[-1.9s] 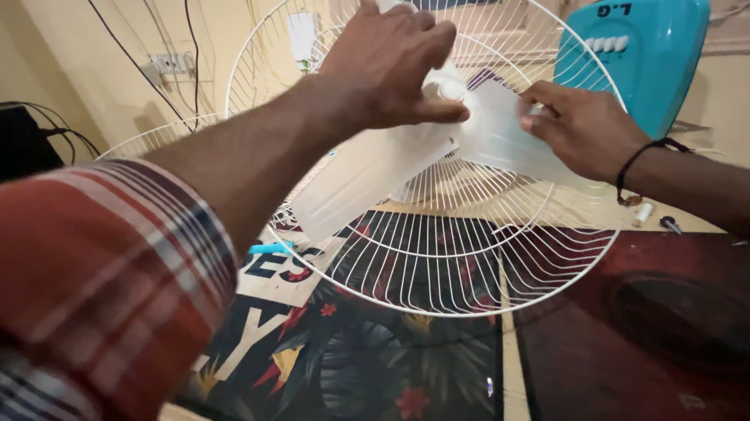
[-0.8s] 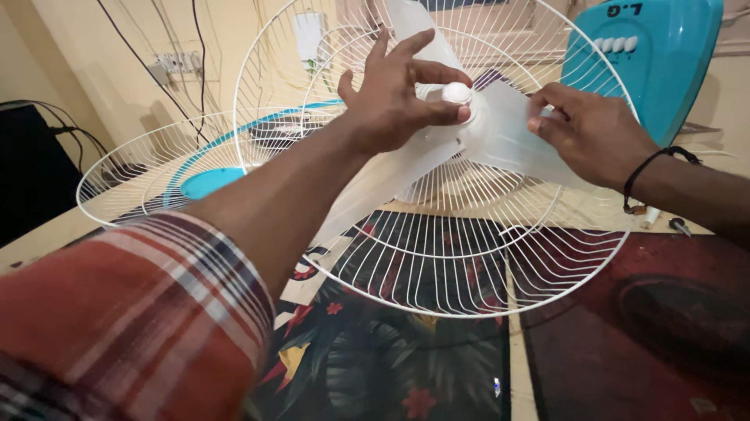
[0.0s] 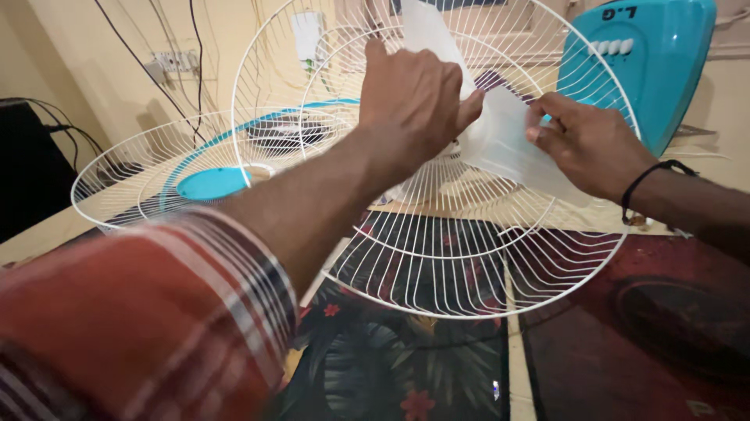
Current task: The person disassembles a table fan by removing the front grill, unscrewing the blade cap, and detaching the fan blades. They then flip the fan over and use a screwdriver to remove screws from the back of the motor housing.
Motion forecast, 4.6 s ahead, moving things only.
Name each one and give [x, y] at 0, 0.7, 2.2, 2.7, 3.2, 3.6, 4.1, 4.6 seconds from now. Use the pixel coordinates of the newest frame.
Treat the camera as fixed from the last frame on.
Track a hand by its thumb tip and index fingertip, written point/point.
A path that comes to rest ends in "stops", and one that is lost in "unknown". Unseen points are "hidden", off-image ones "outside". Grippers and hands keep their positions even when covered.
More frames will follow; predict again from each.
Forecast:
white round blade cap: [460, 96] [466, 90] [441, 104] [443, 98] [448, 102] [450, 100] [444, 103] [442, 100]
translucent white three-blade fan propeller: [450, 126] [450, 123] [435, 122] [430, 120] [436, 120] [443, 117] [440, 118] [435, 116]
left hand: [483, 93]/[436, 108] [474, 106]/[417, 100] [430, 129]/[391, 110] [435, 129]/[394, 113] [435, 132]/[393, 110] [426, 104]/[381, 82] [414, 103]/[377, 58] [415, 104]/[378, 60]
right hand: [532, 135]/[537, 125] [532, 131]/[534, 117] [441, 124]/[467, 94] [434, 88]/[480, 98] [453, 109]/[489, 103] [487, 92]/[452, 56] [454, 116]/[438, 80] [446, 114]/[438, 83]

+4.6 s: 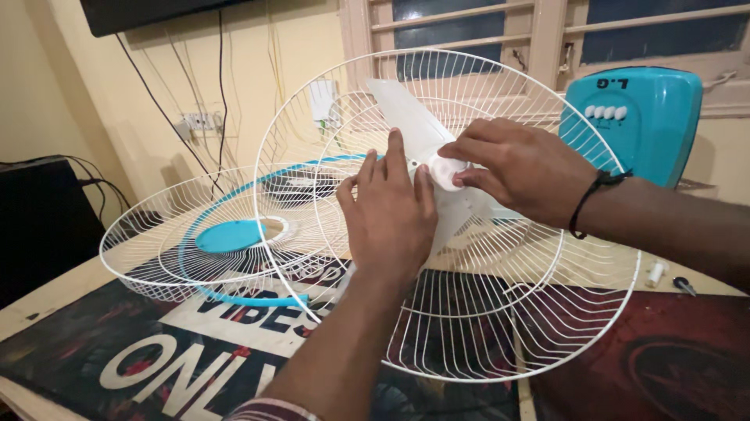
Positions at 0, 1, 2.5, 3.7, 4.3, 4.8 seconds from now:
white round blade cap: [449, 170] [446, 170] [437, 174] [431, 171] stops
translucent white three-blade fan propeller: [443, 181] [440, 182] [435, 186] [427, 183] stops
left hand: [425, 171]/[392, 133] [422, 170]/[387, 135] [412, 179]/[376, 143] [400, 180]/[372, 143] stops
right hand: [453, 182]/[445, 155] [448, 182]/[437, 153] [453, 189]/[420, 156] [424, 178]/[436, 155] [411, 170]/[453, 158] [439, 183]/[432, 137]

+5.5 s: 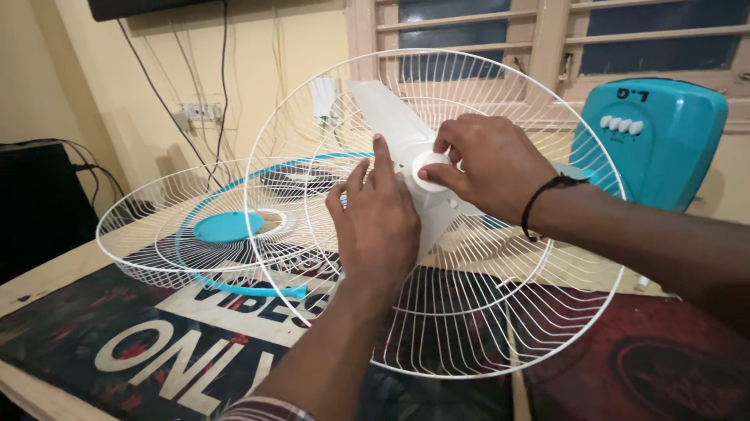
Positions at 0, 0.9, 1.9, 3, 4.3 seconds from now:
right hand: [424, 175]/[447, 155] [458, 172]/[415, 160] [455, 166]/[446, 119] [416, 174]/[450, 155] [418, 173]/[433, 152]

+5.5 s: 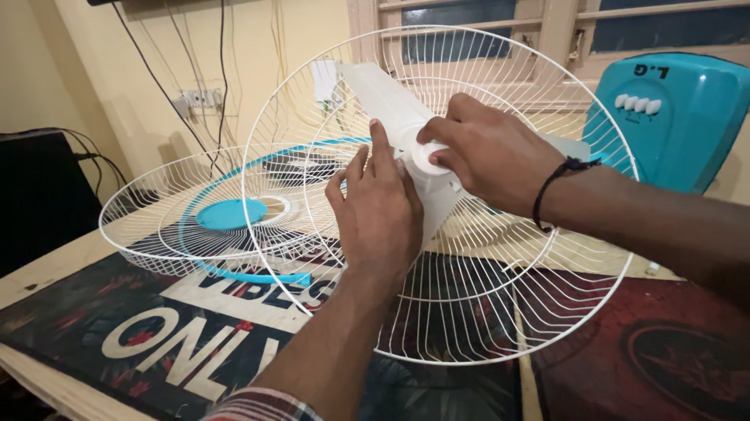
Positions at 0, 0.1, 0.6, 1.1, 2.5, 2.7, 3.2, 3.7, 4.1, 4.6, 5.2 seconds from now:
right hand: [434, 161]/[427, 142] [428, 158]/[429, 138] [423, 157]/[445, 136] [482, 163]/[419, 161] [449, 165]/[405, 136] [450, 166]/[419, 144] [430, 162]/[433, 140] [441, 161]/[450, 132] [456, 162]/[436, 122] [455, 169]/[423, 149] [432, 160]/[430, 145]

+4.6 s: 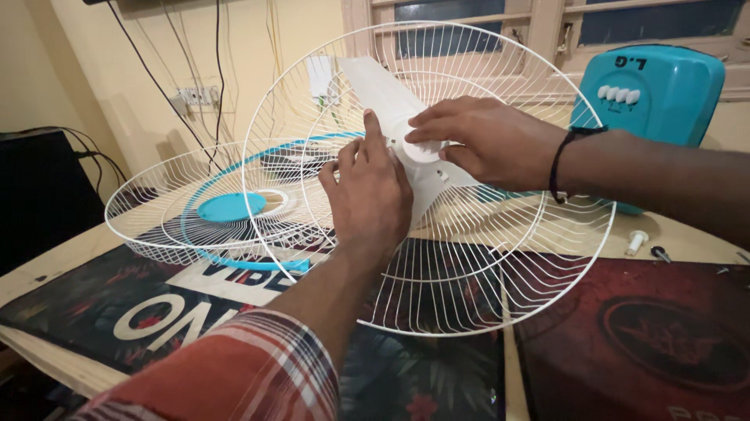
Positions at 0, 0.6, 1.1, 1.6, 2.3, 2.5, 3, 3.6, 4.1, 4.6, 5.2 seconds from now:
right hand: [444, 154]/[413, 135] [422, 146]/[420, 132] [413, 141]/[438, 126] [449, 124]/[442, 78] [449, 144]/[422, 122] [444, 145]/[430, 120] [436, 153]/[397, 140] [438, 153]/[406, 145] [427, 149]/[407, 141] [418, 151]/[425, 125] [439, 145]/[405, 99]

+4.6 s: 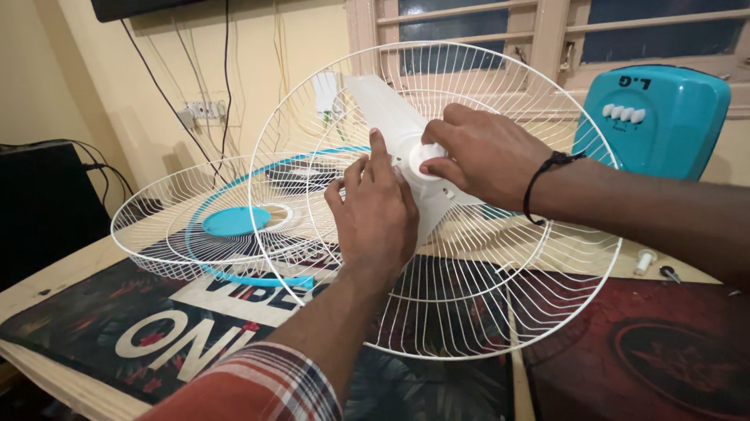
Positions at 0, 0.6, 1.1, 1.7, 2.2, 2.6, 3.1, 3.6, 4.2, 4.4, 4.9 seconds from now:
white round blade cap: [429, 159] [428, 157] [427, 161] [430, 158] [432, 158] [440, 155] [441, 148] [433, 150] stops
translucent white three-blade fan propeller: [425, 171] [424, 169] [423, 172] [423, 171] [421, 173] [433, 169] [441, 162] [433, 163] [424, 173] stops
left hand: [399, 179]/[371, 135] [398, 177]/[367, 135] [399, 181]/[368, 136] [397, 190]/[373, 138] [389, 188]/[370, 146] [430, 170]/[422, 147] [456, 160]/[432, 149] [436, 167]/[397, 109] [427, 193]/[384, 173] stops
right hand: [425, 170]/[432, 144] [446, 165]/[412, 120] [454, 171]/[417, 164] [433, 165]/[425, 146] [433, 164]/[428, 144] [453, 153]/[441, 132] [495, 170]/[483, 163] [460, 144]/[418, 114] [447, 164]/[418, 151] [438, 161]/[424, 147] [437, 158]/[437, 141]

